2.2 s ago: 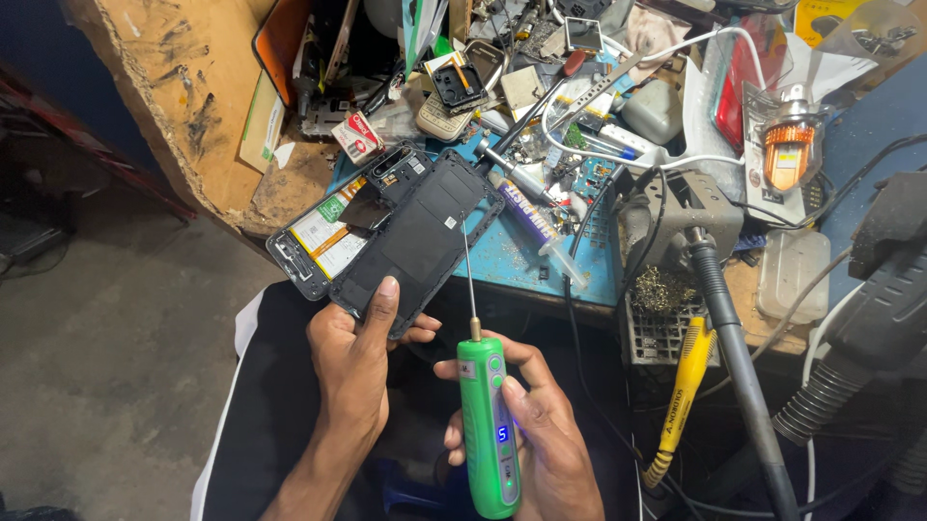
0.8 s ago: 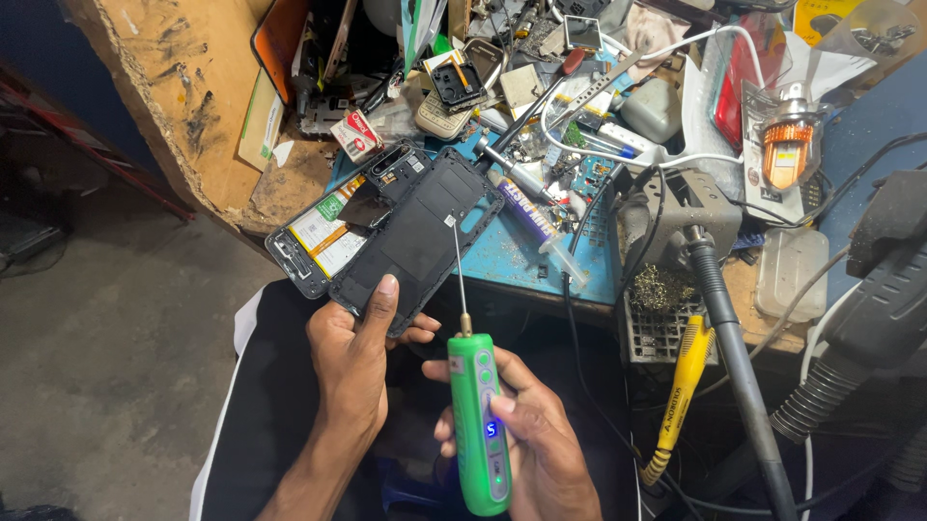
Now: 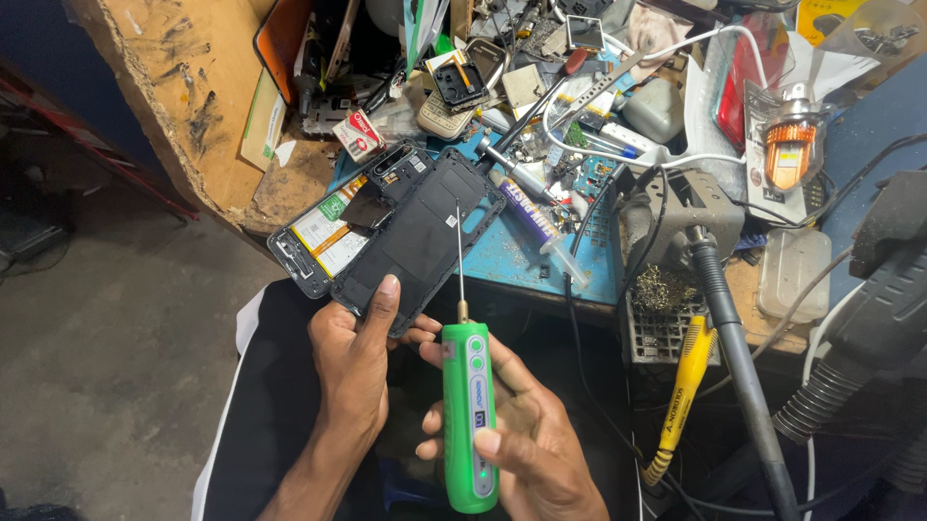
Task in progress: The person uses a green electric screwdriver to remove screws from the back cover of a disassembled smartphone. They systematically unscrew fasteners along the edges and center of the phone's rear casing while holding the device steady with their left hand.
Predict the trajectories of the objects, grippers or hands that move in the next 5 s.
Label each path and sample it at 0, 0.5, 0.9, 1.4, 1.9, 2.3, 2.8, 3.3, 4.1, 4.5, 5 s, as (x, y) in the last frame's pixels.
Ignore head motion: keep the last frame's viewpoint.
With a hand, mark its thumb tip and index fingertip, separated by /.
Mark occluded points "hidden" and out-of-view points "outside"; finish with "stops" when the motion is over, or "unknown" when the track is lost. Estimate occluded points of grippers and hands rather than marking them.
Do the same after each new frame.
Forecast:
green electric screwdriver: (469, 414) (468, 411) (467, 411) (483, 426) (486, 429) (486, 415) (495, 421) (493, 423) (487, 419) (490, 425) (483, 443)
right hand: (481, 427)/(461, 330) (486, 433)/(464, 324) (483, 435)/(465, 324) (509, 384)/(473, 356) (506, 371)/(477, 365) (500, 381)/(475, 335) (517, 376)/(484, 358) (508, 369)/(481, 368) (498, 361)/(476, 361) (500, 369)/(480, 368) (497, 391)/(477, 388)

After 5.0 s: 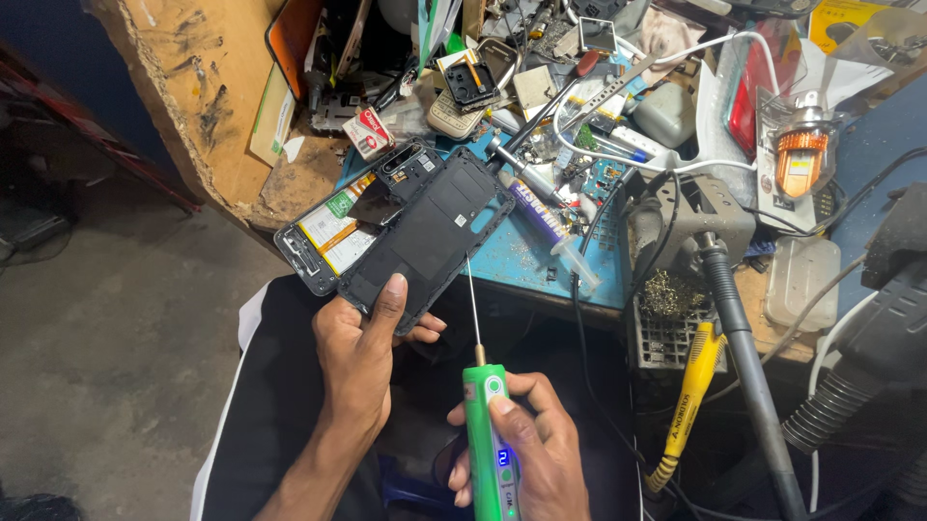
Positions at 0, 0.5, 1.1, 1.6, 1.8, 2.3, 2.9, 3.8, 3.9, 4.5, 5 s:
green electric screwdriver: (491, 444) (490, 444) (492, 438) (492, 434) (491, 434) (497, 421) (490, 431) (488, 428) (485, 426) (490, 423) (478, 429)
right hand: (506, 392)/(485, 389) (502, 392)/(484, 391) (509, 385)/(488, 382) (508, 378)/(488, 376) (507, 378)/(487, 376) (518, 364)/(493, 360) (510, 376)/(489, 376) (512, 373)/(487, 360) (509, 381)/(491, 360) (522, 355)/(489, 367) (507, 362)/(481, 377)

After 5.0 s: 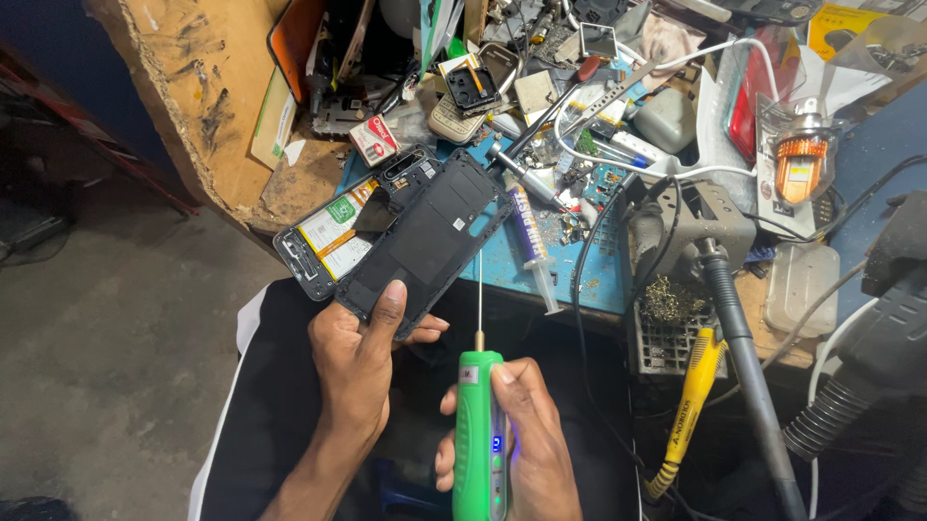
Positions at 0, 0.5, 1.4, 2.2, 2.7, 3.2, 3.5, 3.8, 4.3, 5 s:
green electric screwdriver: (479, 434) (485, 430) (473, 446) (459, 447) (459, 459) (458, 474) (462, 477) (466, 480) (478, 485) (501, 381)
black phone back cover: (423, 243) (419, 244) (420, 246) (433, 268) (444, 268) (455, 267) (461, 272) (463, 272) (466, 263) (465, 263)
left hand: (397, 285)/(414, 288) (396, 286)/(411, 283) (393, 287)/(404, 277) (403, 293)/(404, 295) (392, 287)/(399, 292) (392, 288)/(404, 303) (391, 289)/(407, 308) (394, 292)/(411, 312) (385, 278)/(404, 308) (353, 289)/(375, 322)
right hand: (508, 367)/(483, 381) (513, 362)/(490, 374) (483, 394)/(480, 393) (438, 435)/(457, 401) (440, 441)/(456, 418) (464, 446)/(457, 440) (483, 442)/(458, 453) (497, 447)/(464, 464) (507, 466)/(471, 461) (470, 341)/(469, 300)

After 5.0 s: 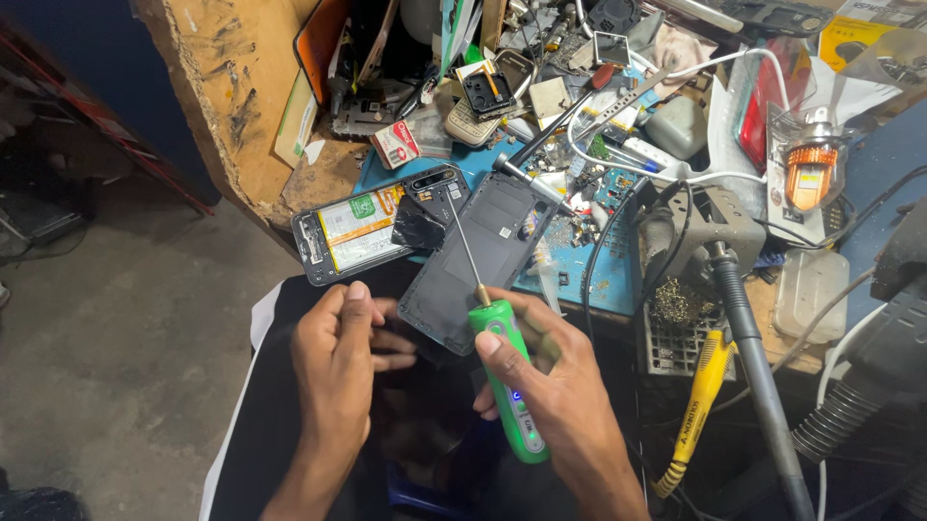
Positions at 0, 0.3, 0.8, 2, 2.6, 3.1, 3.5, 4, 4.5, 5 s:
green electric screwdriver: (508, 378) (513, 373) (510, 380) (644, 256) (611, 253) (712, 280) (726, 288) (740, 296) (736, 298) (693, 333)
black phone back cover: (475, 262) (475, 262) (469, 261) (459, 260) (455, 256) (459, 252) (442, 241) stops
left hand: (364, 286)/(385, 319) (386, 309)/(388, 294) (411, 301)/(404, 269) (435, 295)/(392, 255) (430, 297)/(392, 247) (420, 292)/(394, 244) (410, 287)/(372, 244) (413, 288)/(370, 250) (413, 289)/(369, 256) (430, 283)/(382, 253)
right hand: (479, 337)/(478, 299) (487, 335)/(482, 297) (490, 383)/(519, 291) (663, 277)/(656, 217) (531, 269)/(623, 200) (592, 277)/(711, 239) (592, 274)/(723, 250) (606, 279)/(746, 259) (602, 277)/(747, 257) (571, 296)/(652, 261)

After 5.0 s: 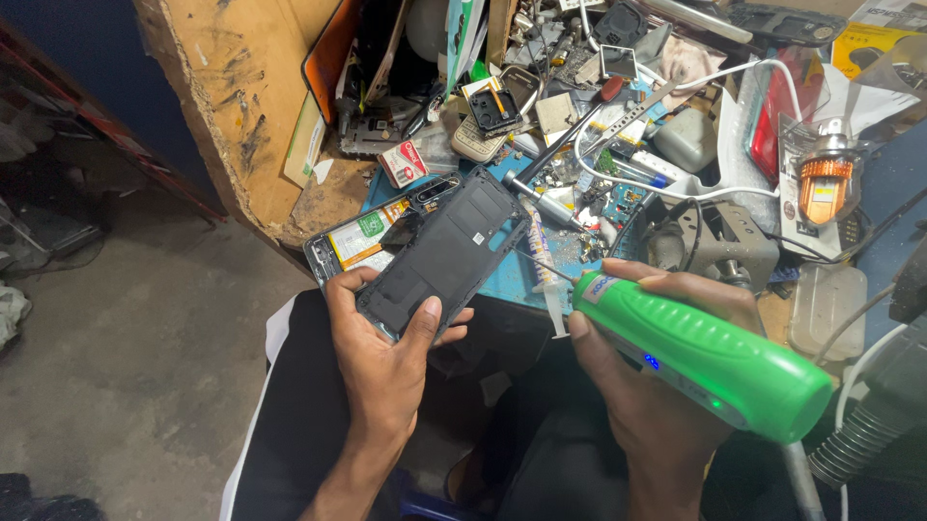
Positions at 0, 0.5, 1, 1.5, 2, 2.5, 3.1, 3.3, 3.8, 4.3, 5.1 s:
green electric screwdriver: (695, 353) (686, 366) (686, 359) (671, 356) (644, 347) (641, 379) (621, 388) (625, 388) (607, 388) (599, 385) (597, 384)
black phone back cover: (442, 253) (441, 253) (440, 252) (437, 252) (442, 272) (438, 269) (436, 266) stops
left hand: (434, 298)/(387, 268) (436, 297)/(398, 251) (432, 296)/(395, 252) (430, 295)/(392, 254) (415, 292)/(399, 274) (431, 304)/(408, 258) (427, 300)/(403, 261) stops
right hand: (573, 313)/(653, 280) (566, 319)/(649, 293) (573, 311)/(657, 289) (559, 307)/(638, 286) (548, 298)/(618, 280) (545, 323)/(614, 302) (531, 334)/(590, 309) (533, 335)/(599, 310) (525, 333)/(570, 316) (517, 328)/(571, 308) (514, 326)/(567, 307)

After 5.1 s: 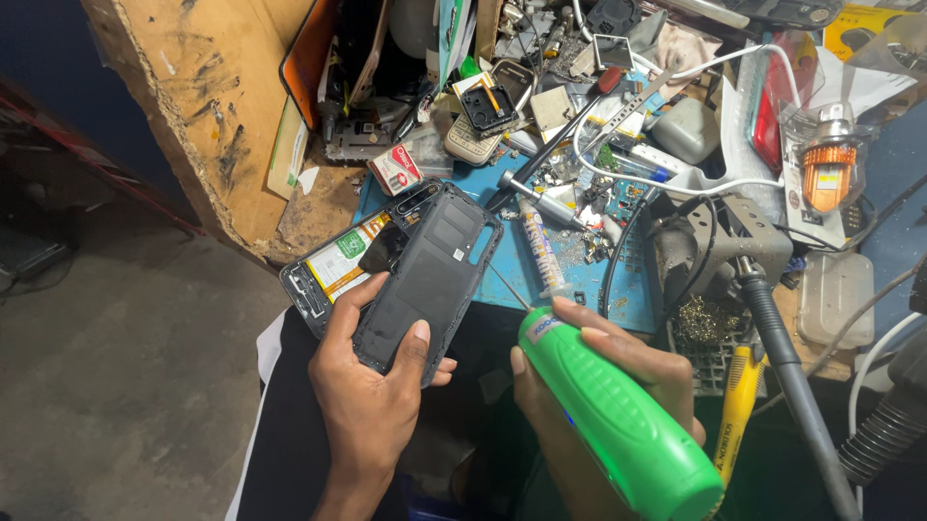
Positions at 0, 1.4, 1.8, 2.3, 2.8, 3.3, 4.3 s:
green electric screwdriver: (614, 411) (604, 412) (606, 409) (610, 402) (604, 398) (609, 395) (648, 372)
right hand: (520, 350)/(578, 330) (517, 350)/(578, 333) (521, 347)/(582, 327) (521, 338)/(595, 318) (518, 337)/(567, 319) (520, 331)/(582, 317) (540, 323)/(622, 304)

